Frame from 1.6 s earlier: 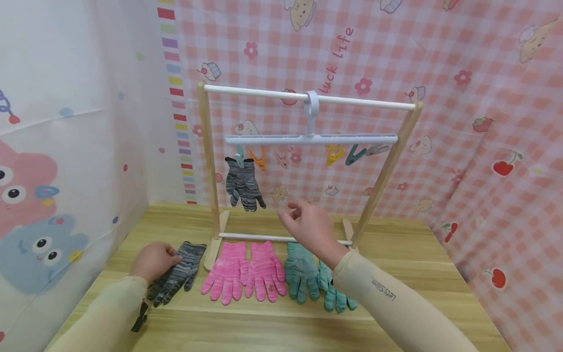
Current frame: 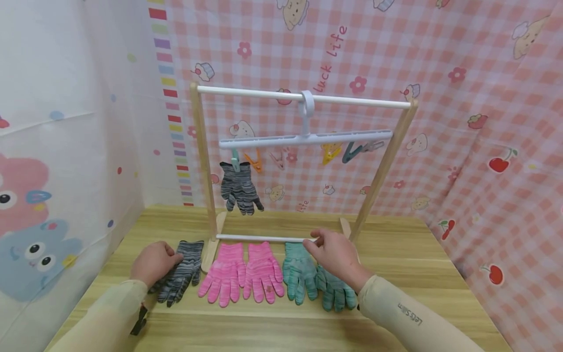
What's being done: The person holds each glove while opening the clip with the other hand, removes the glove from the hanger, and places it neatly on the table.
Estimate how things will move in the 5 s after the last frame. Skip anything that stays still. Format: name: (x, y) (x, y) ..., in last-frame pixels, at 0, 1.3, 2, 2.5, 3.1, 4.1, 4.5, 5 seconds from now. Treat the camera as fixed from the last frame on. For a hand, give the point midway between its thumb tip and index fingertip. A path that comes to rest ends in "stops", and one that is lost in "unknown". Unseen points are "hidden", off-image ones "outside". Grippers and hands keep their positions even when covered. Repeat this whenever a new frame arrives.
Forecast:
gray striped knit glove: (182, 270) (171, 276) stops
gray striped knit glove: (239, 188) (239, 188) (239, 188) (239, 188) (229, 187) (236, 168) (248, 163) (254, 170)
left hand: (180, 254) (195, 238) (201, 211) (213, 196) (224, 176) (233, 173) (235, 174) (238, 177)
right hand: (305, 236) (296, 227) (270, 201) (252, 186) (236, 167) (231, 155) (241, 153) (264, 141)

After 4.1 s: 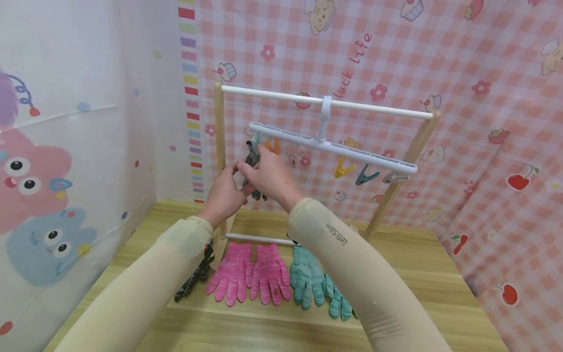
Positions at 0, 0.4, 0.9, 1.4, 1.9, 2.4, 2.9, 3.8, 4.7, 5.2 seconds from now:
gray striped knit glove: (253, 168) (265, 165) (269, 171) (254, 172) (258, 183) (260, 196) (256, 202) (243, 215) (193, 245) (170, 254)
left hand: (248, 173) (250, 174) (253, 177) (247, 172) (252, 162) (261, 178) (248, 196) (236, 207) (190, 231) (166, 238)
right hand: (248, 155) (258, 154) (283, 143) (279, 150) (268, 154) (258, 157) (246, 166) (246, 169) (244, 178) (295, 212)

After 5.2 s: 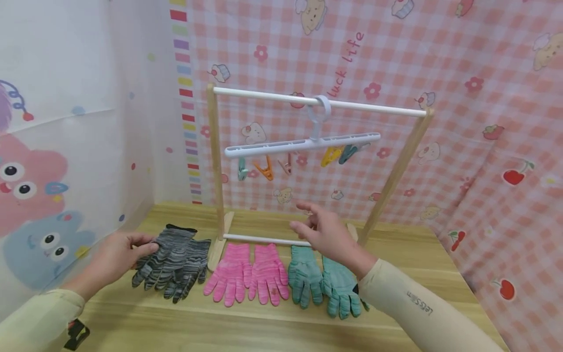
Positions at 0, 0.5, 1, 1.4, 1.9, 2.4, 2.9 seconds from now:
gray striped knit glove: (167, 255) (134, 274) (144, 263) (149, 263) stops
left hand: (163, 240) (138, 254) (149, 247) (151, 249) (154, 252) (144, 239) (142, 236)
right hand: (290, 212) (323, 228) (346, 234) (359, 240) (365, 244) (364, 247) (365, 249)

